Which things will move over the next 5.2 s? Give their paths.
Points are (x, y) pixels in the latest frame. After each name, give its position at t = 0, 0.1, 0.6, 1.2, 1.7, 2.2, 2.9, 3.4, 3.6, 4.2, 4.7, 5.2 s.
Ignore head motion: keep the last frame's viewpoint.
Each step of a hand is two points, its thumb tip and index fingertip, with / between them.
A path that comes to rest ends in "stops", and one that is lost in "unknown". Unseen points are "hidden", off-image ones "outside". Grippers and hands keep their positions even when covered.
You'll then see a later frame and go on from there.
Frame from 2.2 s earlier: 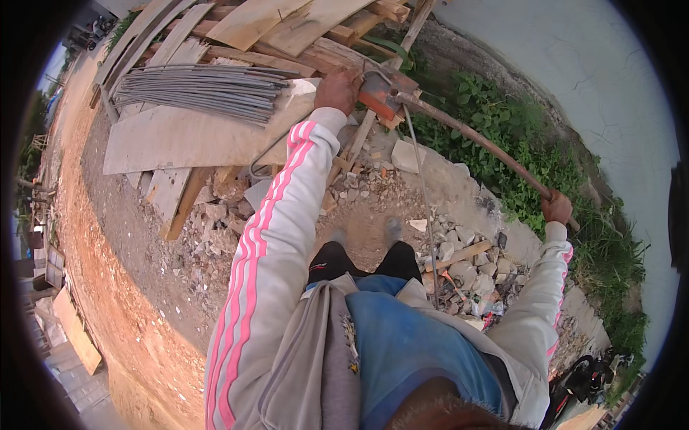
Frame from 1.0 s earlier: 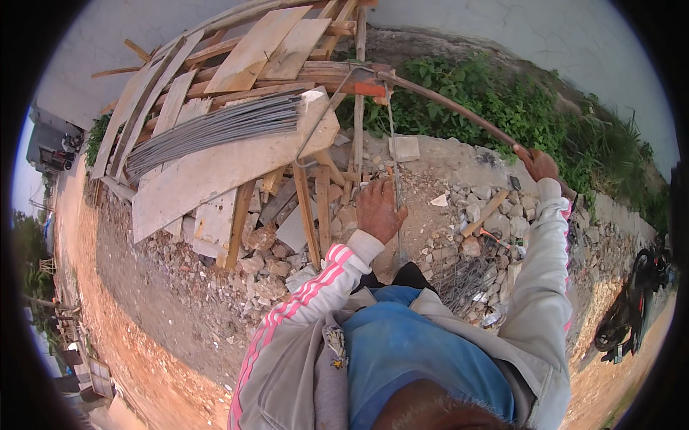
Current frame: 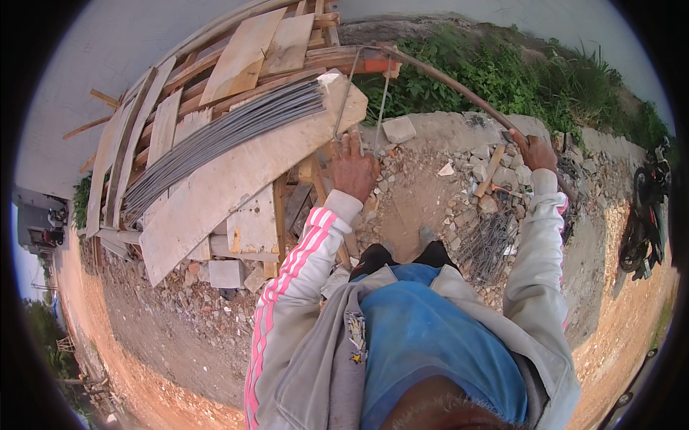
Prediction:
long rusty rebar bending bar: (487, 109) (487, 110) (487, 121) (489, 120) (462, 96) (506, 43) (528, 25) (494, 63) (501, 48) (400, 30) (372, 42) (358, 42)
bent steel rebar stirrup: (362, 113) (360, 114) (352, 123) (354, 118) (359, 111) (362, 48) (423, 38) (443, 79) (437, 72) (359, 47) (337, 58) (333, 66)
left hand: (374, 165)/(366, 159) (369, 163)/(363, 158) (356, 157)/(351, 156) (359, 157)/(354, 157) (347, 146)/(344, 136) (357, 57)/(356, 47) (414, 49)/(407, 42) (465, 120)/(460, 113) (469, 114)/(464, 104) (413, 75)/(404, 63) (369, 62)/(348, 51) (320, 53)/(295, 61)
right hand: (513, 131)/(528, 147) (510, 133)/(527, 150) (502, 141)/(520, 157) (506, 139)/(524, 156) (499, 141)/(508, 140) (498, 90)/(503, 102) (497, 39)/(484, 58) (495, 112)/(493, 115) (496, 104)/(490, 107) (427, 50)/(427, 55) (401, 56)/(403, 60) (394, 60)/(398, 63)

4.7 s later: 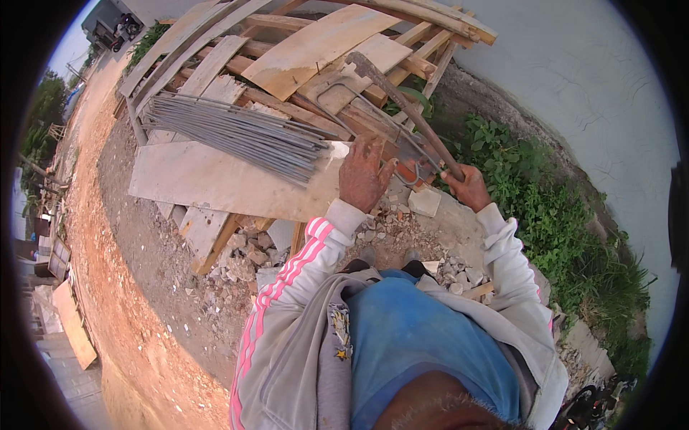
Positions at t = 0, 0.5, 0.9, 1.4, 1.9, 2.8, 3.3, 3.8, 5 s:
long rusty rebar bending bar: (431, 134) (416, 123) (424, 131) (486, 172) (498, 175) (498, 172) (497, 173) (497, 174) (487, 248)
left hand: (392, 165)/(381, 138) (373, 105)/(347, 94) (372, 107)/(348, 95) (373, 105)/(347, 90) (375, 105)/(348, 90) (376, 106)/(350, 90) (378, 106)/(351, 90) (378, 105)/(350, 90) (384, 100)/(358, 85)
right hand: (443, 174)/(445, 176) (434, 172)/(437, 176) (435, 173)/(437, 180) (512, 204)/(517, 206) (521, 183)/(529, 182) (522, 173)/(526, 173) (520, 175)/(522, 175) (520, 176)/(524, 175) (514, 303)/(519, 308)

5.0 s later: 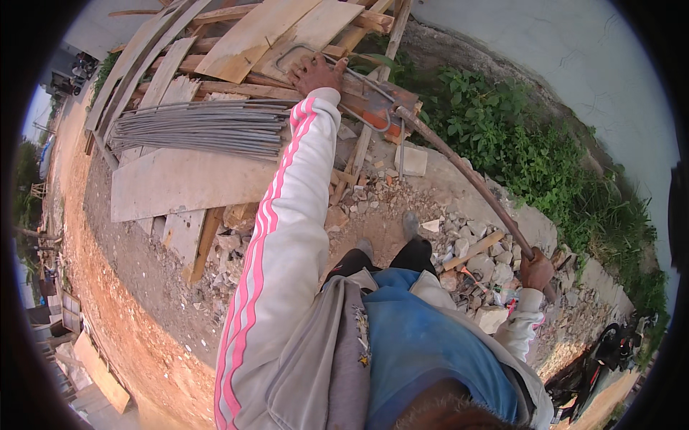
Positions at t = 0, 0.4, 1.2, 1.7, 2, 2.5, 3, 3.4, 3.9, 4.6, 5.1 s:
long rusty rebar bending bar: (486, 195) (489, 187) (478, 216) (474, 237) (471, 240) (444, 256) (432, 260) (435, 259) (418, 276) (427, 229) (440, 166)
left hand: (344, 60)/(315, 52) (347, 61)/(319, 55) (345, 62)/(318, 56) (377, 103)/(373, 93) (379, 140)/(382, 127) (377, 153)/(374, 140) (385, 143)/(381, 134) (384, 144)/(379, 138) (379, 133)/(375, 126) (380, 139)/(378, 130) (348, 71)/(349, 60)
right hand: (526, 248)/(532, 253) (528, 243)/(533, 248) (507, 277)/(511, 281) (482, 289)/(494, 298) (479, 289)/(488, 304) (439, 306)/(450, 322) (421, 312)/(434, 325) (424, 317)/(434, 329) (408, 315)/(414, 330) (417, 291)/(425, 296) (406, 213)/(407, 229)

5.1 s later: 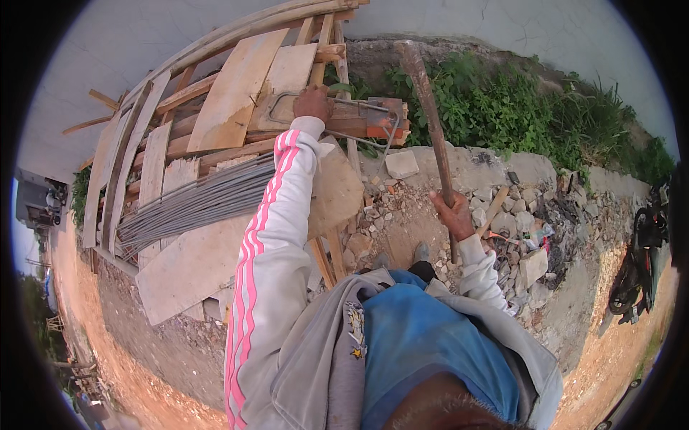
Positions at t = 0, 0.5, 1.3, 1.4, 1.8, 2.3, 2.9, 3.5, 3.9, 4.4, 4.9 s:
long rusty rebar bending bar: (439, 145) (410, 135) (416, 90) (406, 87) (376, 95) (384, 94) (390, 95) (404, 92) (451, 108) (454, 95) (451, 86)
bent steel rebar stirrup: (334, 118) (330, 114) (364, 159) (363, 157) (367, 169) (360, 164) (357, 172) (358, 167) (365, 167) (359, 171) (359, 171)
left hand: (329, 102)/(325, 94) (326, 98)/(323, 93) (337, 169)/(332, 155) (346, 176)/(339, 163) (342, 181)/(335, 172) (351, 170)/(334, 155) (385, 158)/(346, 131) (384, 160)/(345, 130) (382, 160)/(347, 128) (381, 161)/(346, 127) (386, 163)/(345, 130)
right hand: (432, 195)/(438, 208) (384, 149)/(380, 159) (410, 115)/(415, 124) (405, 111)/(411, 119) (396, 122)/(404, 129) (397, 123)/(407, 129) (401, 121)/(409, 128) (427, 117)/(433, 120) (486, 114)/(491, 112) (477, 88)/(481, 83) (467, 77)/(469, 72)

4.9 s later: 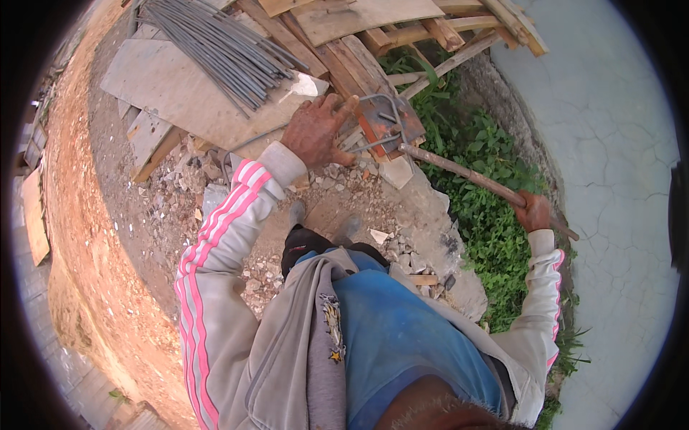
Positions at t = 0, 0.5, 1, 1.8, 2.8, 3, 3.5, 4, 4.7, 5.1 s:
long rusty rebar bending bar: (492, 186) (491, 183) (495, 179) (488, 204) (394, 268) (381, 268) (382, 276) (324, 273) (344, 273) (341, 269)
bent steel rebar stirrup: (318, 140) (318, 136) (316, 138) (319, 142) (329, 135) (334, 139) (335, 129) (337, 139) stops
left hand: (348, 162)/(354, 97) (347, 160)/(354, 98) (346, 155)/(355, 97) (350, 153)/(355, 96) (373, 157)/(372, 101) (370, 156)/(370, 101) (361, 151)/(368, 95) (363, 162)/(381, 110) (363, 161)/(376, 120) (363, 163)/(378, 122)
right hand: (511, 200)/(519, 200) (511, 192)/(518, 198) (515, 191)/(519, 192) (499, 216)/(503, 222) (382, 276)/(387, 285) (364, 281)/(371, 293) (349, 357)/(343, 366) (269, 337)/(266, 345) (285, 345)/(286, 352) (281, 342)/(280, 350)

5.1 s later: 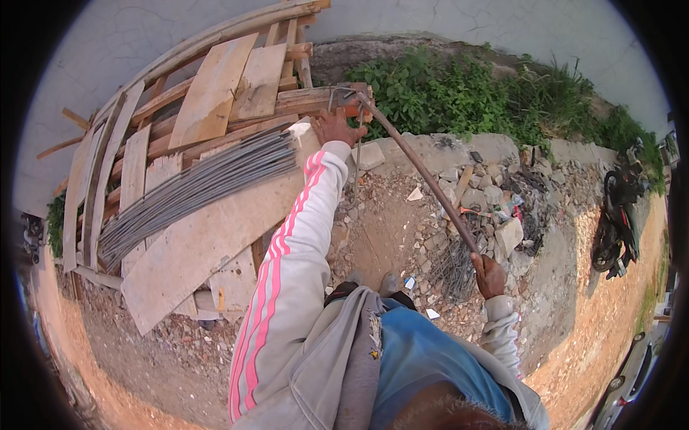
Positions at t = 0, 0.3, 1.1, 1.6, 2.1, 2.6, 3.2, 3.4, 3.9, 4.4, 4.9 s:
long rusty rebar bending bar: (431, 181) (432, 181) (439, 181) (426, 200) (393, 208) (396, 212) (445, 203) (442, 257) (423, 365) (441, 313) (457, 251)
bent steel rebar stirrup: (340, 143) (341, 143) (343, 142) (346, 142) (351, 149) (337, 134) (353, 104) (404, 143) (497, 247) hidden hidden
left hand: (364, 131)/(341, 111) (364, 131)/(341, 111) (366, 132)/(342, 112) (370, 133)/(345, 112) (374, 136)/(348, 113) (364, 126)/(338, 105) (370, 111)/(368, 106) (403, 158)/(406, 151) (497, 252)/(496, 240) (409, 237)/(406, 226) (298, 176)/(288, 167)
right hand: (474, 256)/(481, 268) (477, 253)/(483, 266) (480, 249)/(485, 263) (455, 276)/(460, 289) (404, 304)/(402, 315) (404, 295)/(413, 299) (437, 294)/(440, 295) (440, 308)/(442, 313) (408, 381)/(407, 388) (439, 346)/(437, 352) (475, 251)/(476, 256)

